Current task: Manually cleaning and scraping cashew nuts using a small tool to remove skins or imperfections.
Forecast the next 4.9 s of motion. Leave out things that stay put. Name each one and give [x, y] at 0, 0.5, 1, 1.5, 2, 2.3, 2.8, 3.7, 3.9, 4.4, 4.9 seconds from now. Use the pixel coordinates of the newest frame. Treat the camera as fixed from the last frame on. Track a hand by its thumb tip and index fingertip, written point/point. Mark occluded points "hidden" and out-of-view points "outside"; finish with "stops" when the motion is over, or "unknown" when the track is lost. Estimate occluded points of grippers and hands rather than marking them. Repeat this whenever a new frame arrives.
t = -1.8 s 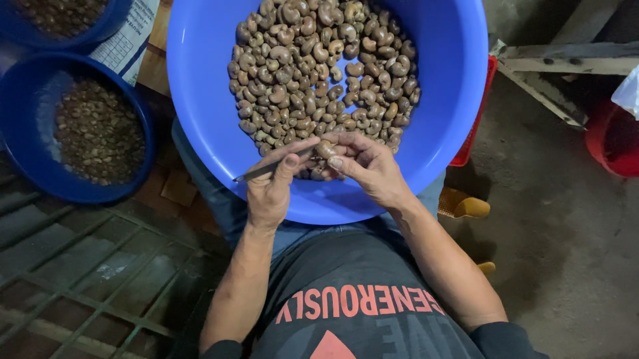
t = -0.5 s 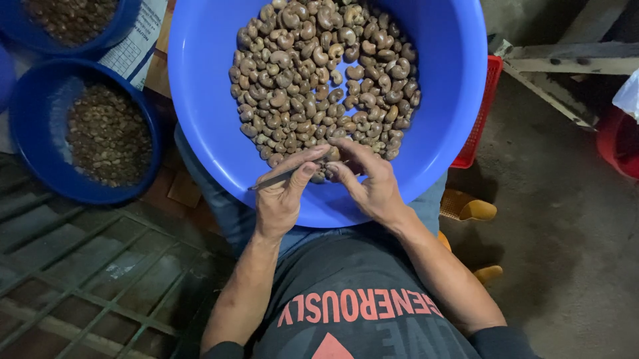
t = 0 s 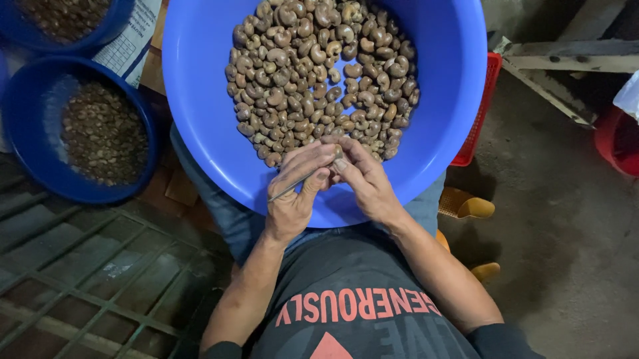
small dark metal scraping knife: [295, 184] [282, 178] [276, 164] [284, 163] [273, 170] [266, 175] [272, 181] [269, 173] [270, 178] [274, 169] [271, 175]
brown cashew nut: [336, 156] [334, 149] [528, 102] hidden hidden hidden hidden hidden hidden hidden hidden
brown cashew nut: hidden hidden hidden hidden hidden [323, 141] [317, 147] [324, 151] [328, 146] [327, 149] [329, 152]
left hand: [322, 167]/[331, 150] [313, 162]/[323, 147] [298, 152]/[311, 143] [303, 157]/[312, 147] [289, 159]/[302, 146] [288, 158]/[299, 140] [301, 165]/[309, 148] [299, 160]/[310, 146] [296, 164]/[310, 145] [292, 157]/[307, 140] [298, 159]/[313, 146]
right hand: [338, 159]/[324, 136] [343, 160]/[332, 135] [522, 108]/[526, 99] [514, 121]/[513, 111] [337, 140]/[333, 129] [325, 145]/[320, 128] [321, 157]/[317, 137] [335, 159]/[322, 135] [339, 155]/[326, 135] [340, 157]/[326, 137] [329, 158]/[329, 133]

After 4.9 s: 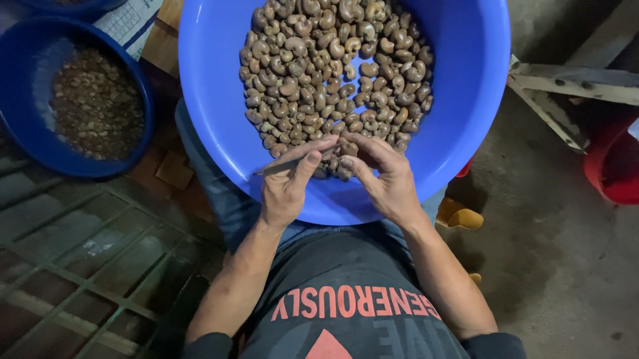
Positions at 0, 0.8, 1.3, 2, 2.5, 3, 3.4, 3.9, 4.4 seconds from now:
small dark metal scraping knife: [286, 166] [296, 170] [283, 155] [294, 174] [288, 201] [304, 170] [297, 166] [289, 166] [304, 169]
brown cashew nut: [346, 149] [346, 153] [543, 116] hidden hidden hidden hidden hidden hidden
left hand: [315, 153]/[331, 141] [328, 162]/[342, 153] [307, 144]/[321, 137] [318, 164]/[328, 153] [315, 190]/[319, 174] [327, 157]/[339, 139] [321, 156]/[340, 144] [317, 154]/[332, 145] [336, 164]/[351, 153]
right hand: [346, 155]/[347, 130] [343, 163]/[348, 138] [543, 119]/[546, 113] [457, 126]/[460, 109] [329, 123]/[332, 123] [368, 143]/[356, 136] [359, 159]/[350, 126] [342, 164]/[340, 133] [348, 166]/[355, 137]

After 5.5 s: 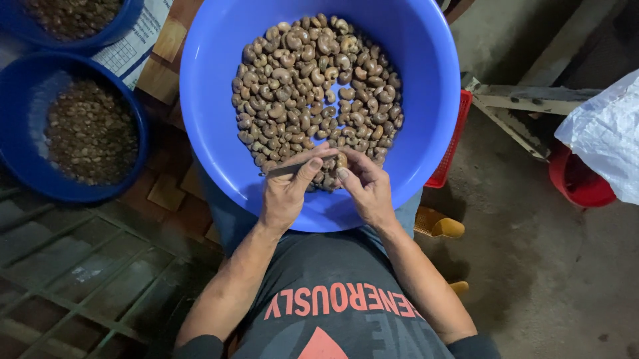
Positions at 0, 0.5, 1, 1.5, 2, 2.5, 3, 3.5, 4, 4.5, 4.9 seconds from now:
small dark metal scraping knife: [296, 168] [307, 178] [285, 169] [272, 169] [270, 166] [270, 164] [270, 171] [269, 168] [273, 172] stops
left hand: [318, 160]/[332, 152] [330, 167]/[341, 154] [314, 159]/[322, 152] [293, 161]/[300, 158] [290, 158]/[299, 152] [287, 160]/[298, 151] [294, 157]/[306, 146] [295, 155]/[309, 146] [300, 159]/[312, 148] [301, 164]/[313, 150] [302, 164]/[309, 150]
right hand: [343, 168]/[340, 152] [347, 167]/[334, 145] [455, 155]/[456, 149] [451, 152]/[451, 156] [356, 141]/[360, 135] [335, 170]/[341, 159] [323, 162]/[323, 139] [326, 165]/[324, 141] [329, 166]/[326, 142] [337, 160]/[329, 141] [332, 165]/[326, 144]

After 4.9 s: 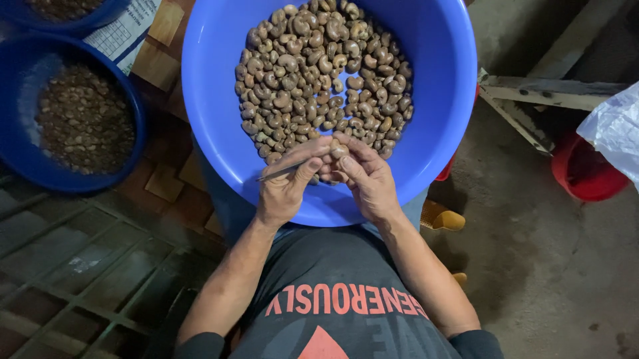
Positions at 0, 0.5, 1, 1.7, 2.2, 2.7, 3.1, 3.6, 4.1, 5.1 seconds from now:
small dark metal scraping knife: [287, 170] [285, 166] [296, 174] [303, 170] [311, 180] [315, 182] [318, 185] [308, 179] [286, 163] [261, 158]
brown cashew nut: [338, 151] [339, 151] [346, 153] [351, 152] [361, 152] [365, 152] [367, 151] [367, 153] [471, 151] hidden
left hand: [316, 158]/[323, 143] [317, 153]/[325, 145] [328, 164]/[337, 150] [328, 157]/[339, 144] [341, 166]/[349, 150] [347, 168]/[351, 152] [350, 171]/[356, 157] [339, 163]/[340, 149] [308, 149]/[316, 142] [278, 146]/[287, 131]
right hand: [345, 159]/[339, 137] [346, 158]/[344, 139] [341, 163]/[341, 134] [352, 159]/[347, 144] [361, 156]/[358, 146] [359, 154]/[360, 144] [360, 160]/[366, 142] [364, 159]/[364, 142] [473, 150]/[469, 138] [315, 136]/[318, 130]

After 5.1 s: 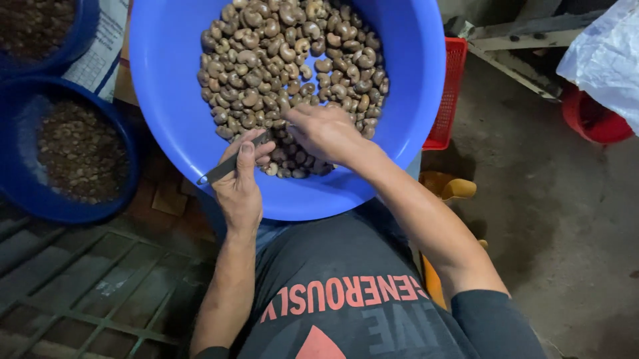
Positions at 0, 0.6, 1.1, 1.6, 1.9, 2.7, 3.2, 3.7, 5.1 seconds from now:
small dark metal scraping knife: [232, 163] [232, 164] [249, 167] [253, 166] [257, 167] [294, 151] [266, 156] [245, 162] [269, 179]
brown cashew nut: hidden [283, 129] [291, 144] [299, 147] [301, 148] [339, 142] hidden hidden hidden
left hand: [245, 147]/[254, 130] [250, 146]/[259, 133] [272, 151]/[287, 137] [278, 153]/[290, 137] [282, 152]/[295, 139] [301, 149]/[304, 133] [280, 145]/[279, 138] [263, 149]/[266, 141] [293, 164]/[304, 152]
right hand: [288, 129]/[291, 123] [286, 135]/[276, 113] [293, 156]/[290, 124] [300, 159]/[303, 131] [302, 159]/[308, 132] [345, 159]/[330, 145] [457, 122]/[465, 98] [476, 109]/[477, 101] [305, 166]/[302, 137]

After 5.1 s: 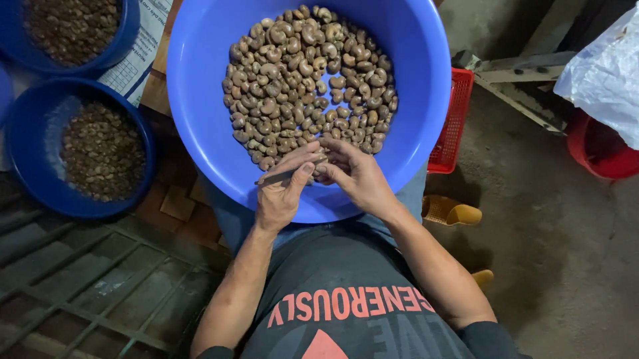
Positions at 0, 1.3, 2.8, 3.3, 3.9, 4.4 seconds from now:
small dark metal scraping knife: [286, 175] [279, 169] [269, 164] [274, 174] stops
left hand: [310, 162]/[320, 152] [300, 154]/[310, 142] [285, 155]/[297, 145] [297, 163]/[309, 152] [296, 157]/[307, 145] [300, 159]/[311, 146]
right hand: [319, 166]/[319, 140] [350, 147]/[344, 131] [348, 157]/[355, 146] [316, 162]/[313, 141] [315, 165]/[317, 146] [324, 159]/[319, 150]

